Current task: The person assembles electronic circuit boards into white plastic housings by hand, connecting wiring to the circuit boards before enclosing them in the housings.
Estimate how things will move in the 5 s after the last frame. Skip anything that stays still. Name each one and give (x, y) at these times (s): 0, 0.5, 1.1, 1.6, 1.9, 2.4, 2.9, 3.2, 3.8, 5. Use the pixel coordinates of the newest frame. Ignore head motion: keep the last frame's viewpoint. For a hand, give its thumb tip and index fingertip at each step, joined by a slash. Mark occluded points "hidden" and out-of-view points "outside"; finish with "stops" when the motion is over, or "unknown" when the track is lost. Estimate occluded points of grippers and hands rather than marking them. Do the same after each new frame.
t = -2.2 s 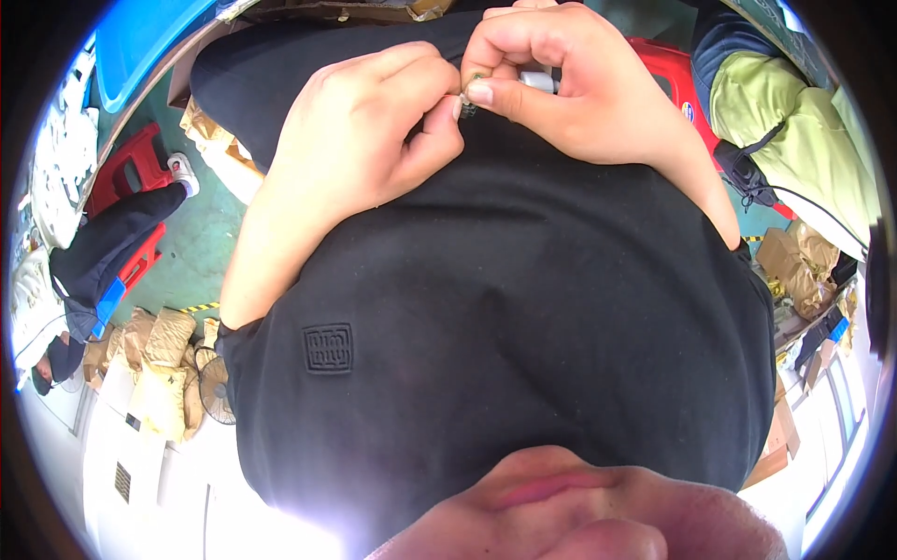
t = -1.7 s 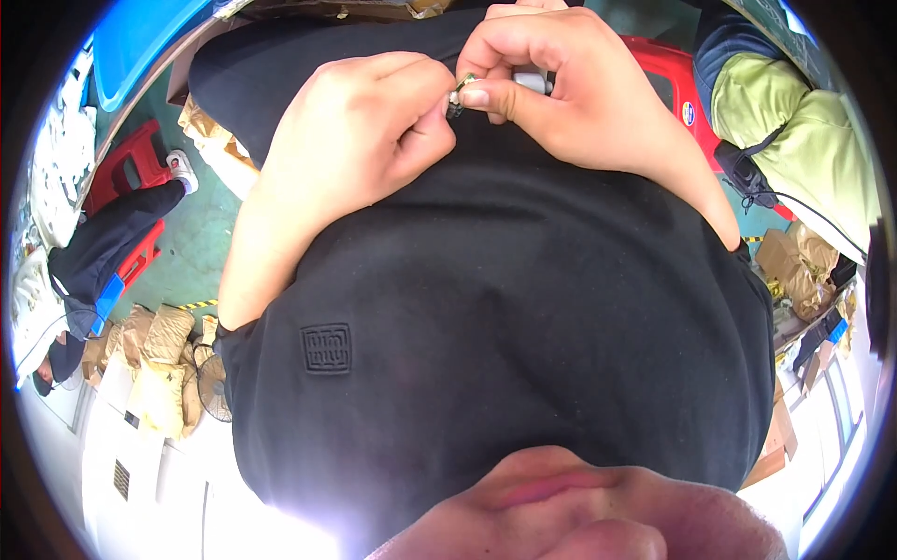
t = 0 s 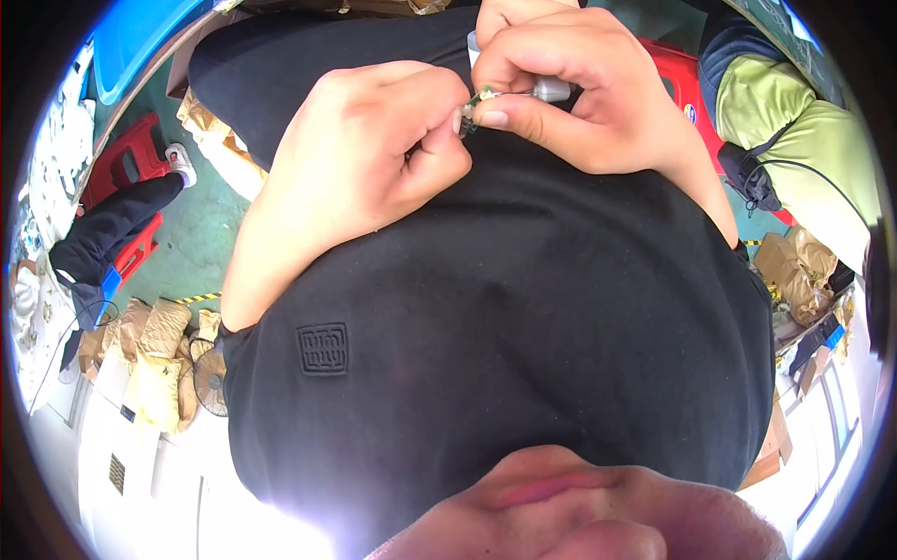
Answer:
small green circuit board with red wire: (474, 109) (469, 94) (452, 103) (466, 82) (472, 90) (479, 108) (483, 109) (491, 120) (495, 114) (464, 32)
white cylindrical plastic housing: (540, 84) (510, 61) (471, 48) (521, 60) (540, 69) (549, 72) (549, 72) (553, 75) (560, 69) (491, 66)
left hand: (442, 129)/(440, 120) (436, 112)/(440, 100) (424, 105)/(426, 103) (421, 74)/(471, 26) (423, 84)/(470, 62) (417, 97)/(451, 80) (431, 104)/(451, 88) (443, 119)/(462, 104) (444, 109)/(468, 95) (430, 49)/(441, 20)
right hand: (494, 108)/(524, 98) (473, 92)/(507, 86) (467, 75)/(492, 67) (486, 88)/(516, 73) (491, 97)/(515, 79) (486, 101)/(508, 92) (476, 95)/(505, 94) (484, 99)/(511, 99) (490, 92)/(512, 94) (513, 44)/(517, 46)

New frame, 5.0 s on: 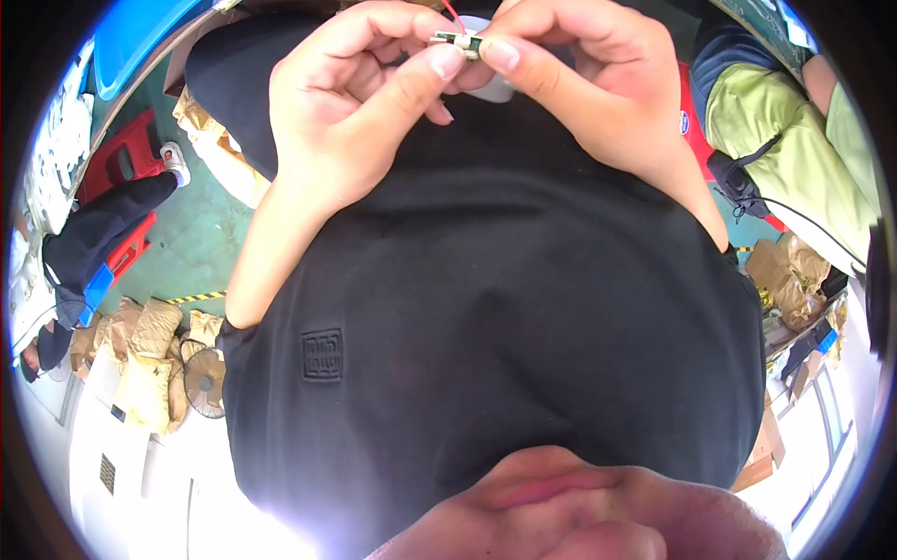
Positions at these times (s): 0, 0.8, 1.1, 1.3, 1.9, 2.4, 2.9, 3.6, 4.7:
small green circuit board with red wire: (461, 43) (506, 50) (510, 59) (513, 53) (519, 71) (517, 95) (506, 73) (505, 92) (468, 56)
white cylindrical plastic housing: (486, 77) (476, 175) (478, 185) (484, 185) (473, 190) (471, 193) (470, 187) (477, 195) (480, 167)
left hand: (428, 58)/(440, 30) (469, 8)/(484, 58) (484, 28)/(515, 59) (494, 39)/(524, 65) (509, 52)/(524, 90) (500, 67)/(520, 102) (476, 46)/(505, 67) (492, 67)/(524, 61) (446, 31)/(479, 51)
right hand: (508, 57)/(512, 59) (540, 30)/outside (547, 56)/(548, 23) (557, 49)/(562, 19) (569, 54)/(572, 28) (571, 38)/(572, 14) (540, 63)/(559, 25) (559, 64)/(539, 21) (765, 78)/(758, 5)

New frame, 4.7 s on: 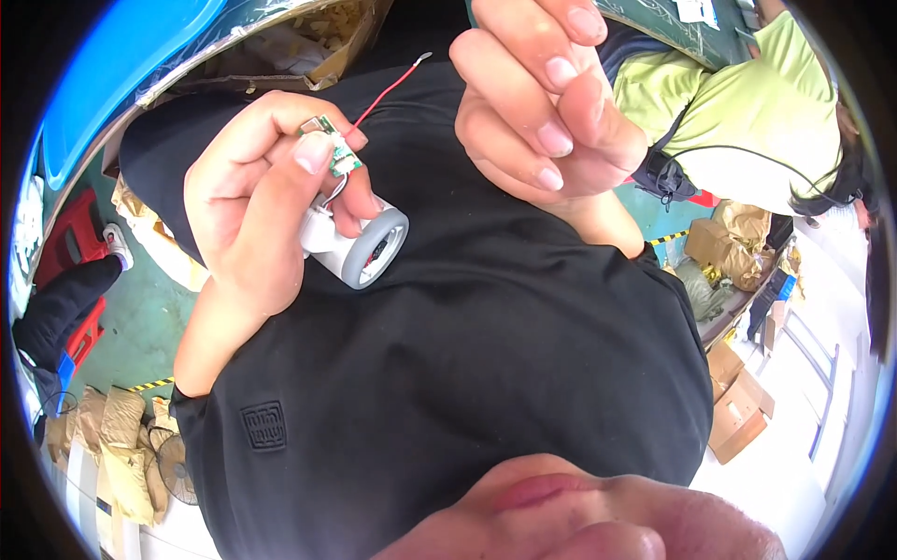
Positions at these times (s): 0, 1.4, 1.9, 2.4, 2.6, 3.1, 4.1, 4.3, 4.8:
small green circuit board with red wire: (332, 146) (372, 147) (378, 147) (382, 153) (377, 152) (377, 165) (363, 143) (337, 140) (294, 106)
white cylindrical plastic housing: (357, 244) (362, 255) (364, 255) (370, 255) (369, 256) (362, 263) (341, 234) (324, 232) (323, 197)
left hand: (308, 130)/(345, 136) (357, 139)/(384, 157) (363, 140)/(385, 159) (368, 139)/(391, 162) (364, 137)/(388, 160) (363, 149)/(384, 174) (351, 129)/(362, 149) (331, 133)/(342, 151) (283, 84)/(299, 117)
right hand: (591, 83)/(584, 4) (412, 115)/(385, 118) (409, 136)/(397, 126) (403, 142)/(392, 132) (401, 140)/(391, 133) (403, 145)/(389, 144) (370, 122)/(416, 123) (325, 120)/(396, 112) (296, 71)/(335, 112)

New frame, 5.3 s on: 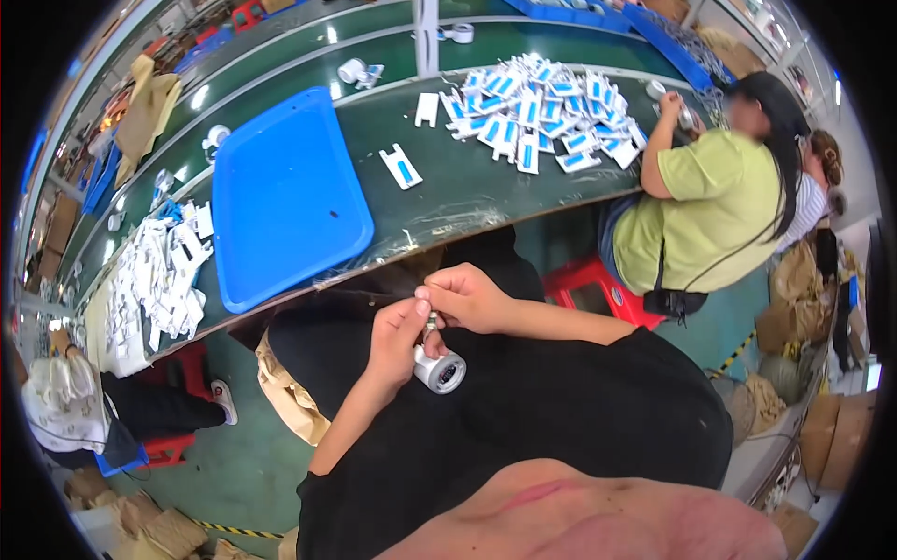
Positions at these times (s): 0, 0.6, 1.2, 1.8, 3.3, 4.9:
small green circuit board with red wire: (429, 316) (461, 297) (485, 249) (526, 146) (528, 160) (531, 144)
white cylindrical plastic housing: (440, 370) (473, 345) (482, 316) (515, 184) (517, 207) (522, 197)
left hand: (423, 301)/(436, 323) (455, 277)/(461, 297) (479, 241)/(485, 258) (517, 124)/(520, 133) (533, 153)/(535, 162) (526, 143)/(529, 143)
right hand: (418, 291)/(435, 314) (466, 269)/(457, 290) (499, 243)/(494, 221) (527, 163)/(526, 143) (556, 151)/(543, 152) (562, 151)/(548, 141)

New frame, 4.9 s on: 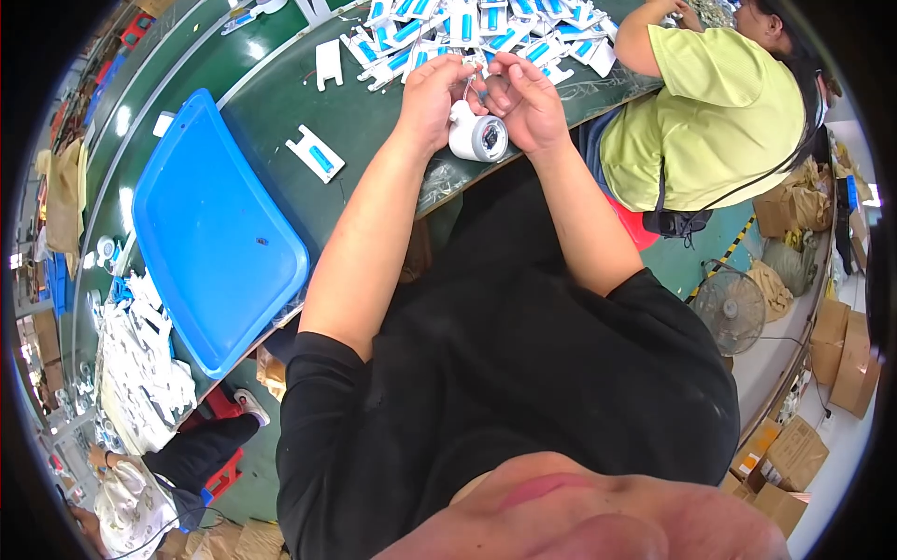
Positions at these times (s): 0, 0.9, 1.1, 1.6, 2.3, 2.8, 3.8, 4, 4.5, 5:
white cylindrical plastic housing: (478, 134) (471, 127) (471, 129) (471, 131) (468, 135) (466, 138) (491, 117) (494, 106) (496, 104) (482, 121)
left hand: (467, 64)/(471, 62) (473, 62)/(479, 54) (472, 62)/(477, 53) (471, 62)/(474, 59) (476, 67)/(481, 62) (471, 64)/(480, 62) (483, 45)/(482, 54) (484, 45)/(485, 55) (486, 46)/(488, 53) (482, 58)/(484, 57)
right hand: (518, 67)/(497, 57) (507, 67)/(491, 60) (502, 67)/(486, 66) (502, 70)/(496, 84) (519, 67)/(510, 83) (536, 71)/(517, 70) (425, 126)/(403, 115) (361, 163)/(338, 165) (361, 176)/(361, 179) (370, 182)/(365, 187)

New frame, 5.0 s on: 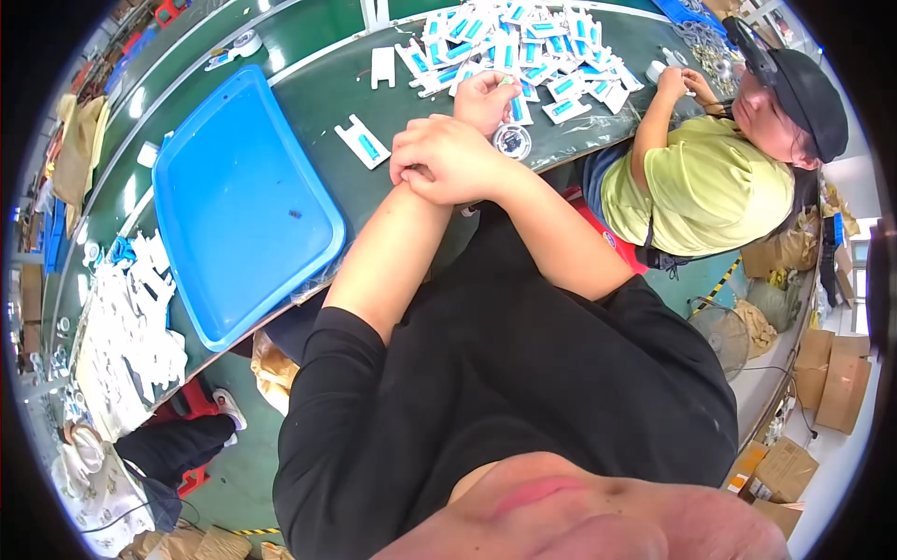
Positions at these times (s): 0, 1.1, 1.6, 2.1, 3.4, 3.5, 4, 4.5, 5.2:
white cylindrical plastic housing: (512, 140) (502, 148) (505, 141) (504, 144) (510, 147) (509, 146) (506, 146) (497, 150) (495, 148)
right hand: (414, 173)/(409, 177) (430, 157)/(414, 148) (564, 83)/(557, 58) (526, 95)/(518, 98) (561, 91)/(545, 93) (566, 92)/(547, 90) (547, 93)/(533, 81) (546, 89)/(534, 84) (539, 88)/(528, 85)

